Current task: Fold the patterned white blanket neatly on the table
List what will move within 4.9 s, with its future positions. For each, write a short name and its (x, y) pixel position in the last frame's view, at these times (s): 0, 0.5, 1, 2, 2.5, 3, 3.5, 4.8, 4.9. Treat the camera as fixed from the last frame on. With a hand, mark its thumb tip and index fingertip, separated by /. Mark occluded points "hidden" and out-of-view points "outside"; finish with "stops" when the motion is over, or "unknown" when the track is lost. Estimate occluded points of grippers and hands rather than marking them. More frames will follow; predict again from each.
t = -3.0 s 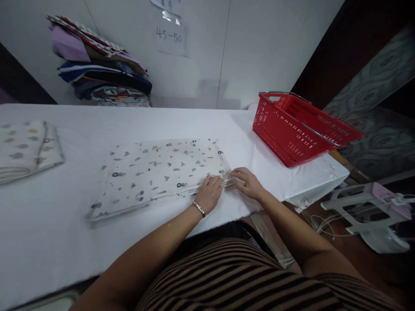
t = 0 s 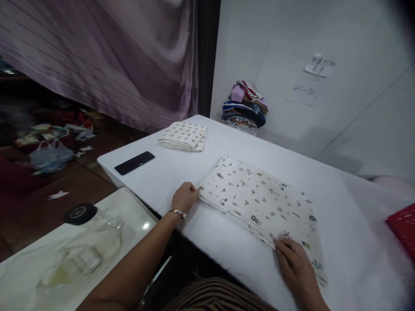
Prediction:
white patterned blanket: (261, 203) (260, 198) (255, 197) stops
left hand: (196, 190)/(194, 192) (227, 187)/(224, 176) (232, 179)/(228, 169) (233, 173)/(229, 163) (231, 173)/(229, 163) (233, 172)/(229, 163) (232, 169)/(229, 161) unknown
right hand: (278, 253)/(273, 242) (278, 225)/(277, 212) (283, 207)/(287, 197) (246, 172)/(250, 165) (232, 167)/(235, 161) (272, 194)/(274, 186) (310, 227)/(315, 214) (306, 201)/(306, 197) (307, 197)/(307, 194)

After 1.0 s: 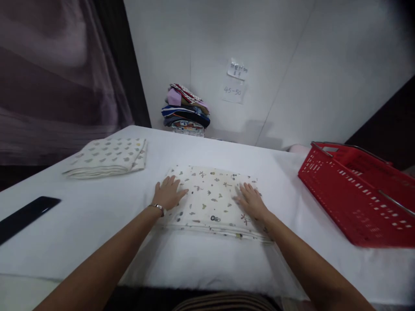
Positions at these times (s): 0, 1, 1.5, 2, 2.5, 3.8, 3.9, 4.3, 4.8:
left hand: (186, 190)/(180, 181) (186, 183)/(181, 174) (185, 184)/(180, 175) (186, 183)/(181, 174) (185, 179)/(180, 172) unknown
right hand: (237, 198)/(239, 187) (199, 178)/(202, 169) (184, 178)/(187, 170) (227, 190)/(228, 181) (260, 204)/(261, 192) (253, 184)/(253, 181) (253, 181)/(253, 178) (253, 175)/(258, 174) (265, 205)/(267, 199)

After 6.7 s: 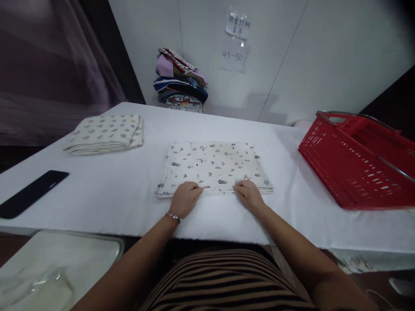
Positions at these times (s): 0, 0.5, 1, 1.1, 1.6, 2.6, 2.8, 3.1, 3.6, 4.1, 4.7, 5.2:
left hand: (202, 192)/(204, 191) (210, 190)/(210, 190) (208, 191)/(209, 192) (208, 192)/(209, 192) (208, 190)/(209, 189) (215, 192)/(217, 194) (218, 190)/(219, 191) (218, 189)/(220, 192) (218, 189)/(220, 192) (217, 189)/(219, 191) (220, 185)/(220, 186) (222, 170)/(220, 160)
right hand: (236, 190)/(232, 189) (231, 190)/(227, 188) (231, 190)/(227, 189) (230, 192)/(227, 189) (231, 189)/(227, 188) (229, 186)/(228, 187) (229, 186)/(228, 187) (229, 187)/(228, 187) (229, 190)/(226, 189) (227, 192)/(225, 187) (226, 190)/(225, 191) (227, 192)/(225, 194)

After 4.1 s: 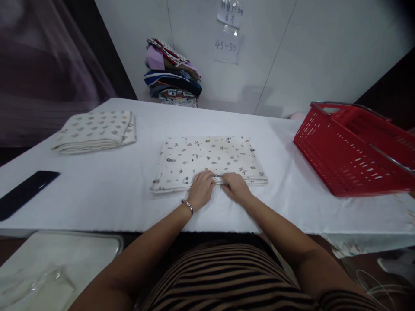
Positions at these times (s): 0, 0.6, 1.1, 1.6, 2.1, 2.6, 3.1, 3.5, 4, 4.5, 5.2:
left hand: (213, 183)/(215, 185) (216, 179)/(216, 180) (218, 164)/(215, 155) (222, 170)/(222, 162) (223, 173)/(224, 164) (232, 174)/(232, 165) (232, 173)/(231, 173) (231, 185)/(234, 185) (231, 182)/(231, 183) (230, 182)/(231, 183) (235, 187)/(236, 184)
right hand: (223, 185)/(221, 181) (222, 184)/(221, 185) (223, 185)/(221, 188) (223, 186)/(221, 187) (232, 184)/(231, 183) (237, 183)/(233, 184) (235, 183)/(233, 184) (235, 184)/(232, 184) (241, 183)/(238, 181) (240, 182)/(239, 182) (241, 186)/(240, 187)

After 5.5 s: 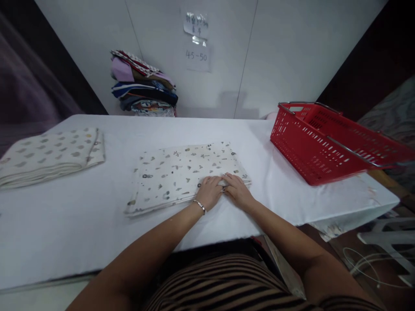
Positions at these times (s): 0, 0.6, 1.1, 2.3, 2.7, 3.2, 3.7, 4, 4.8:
left hand: (222, 190)/(223, 190) (221, 189)/(222, 189) (225, 188)/(227, 189) (231, 185)/(233, 186) (231, 186)/(233, 187) (234, 184)/(235, 184) (240, 183)/(241, 184) stops
right hand: (225, 191)/(224, 191) (227, 188)/(225, 188) (229, 188)/(227, 187) (246, 184)/(242, 180) (245, 186)/(241, 174) (246, 181)/(242, 176) (245, 181)/(242, 177) (246, 182)/(243, 176) (246, 185)/(243, 184)

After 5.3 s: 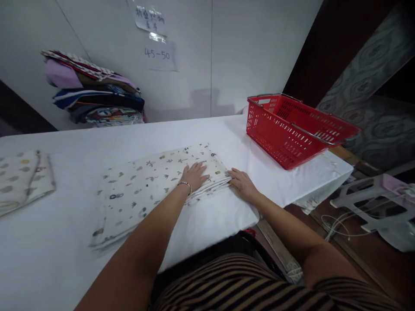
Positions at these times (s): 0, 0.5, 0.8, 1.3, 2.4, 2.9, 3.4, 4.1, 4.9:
white patterned blanket: (162, 187) (162, 187) (164, 186) (167, 185) (167, 185) (169, 184) (170, 183) stops
left hand: (208, 175)/(206, 167) (209, 176)/(207, 168) (204, 181)/(202, 171) (194, 201)/(195, 190) (188, 198)/(192, 194) (180, 192)/(182, 188) (163, 188)/(161, 179) stops
right hand: (231, 184)/(228, 185) (232, 185)/(229, 186) (232, 185)/(228, 186) (233, 186)/(230, 184) (202, 201)/(198, 200) (197, 200)/(196, 201) (195, 199)/(196, 202) (194, 203)/(194, 203) (180, 207)/(180, 208)

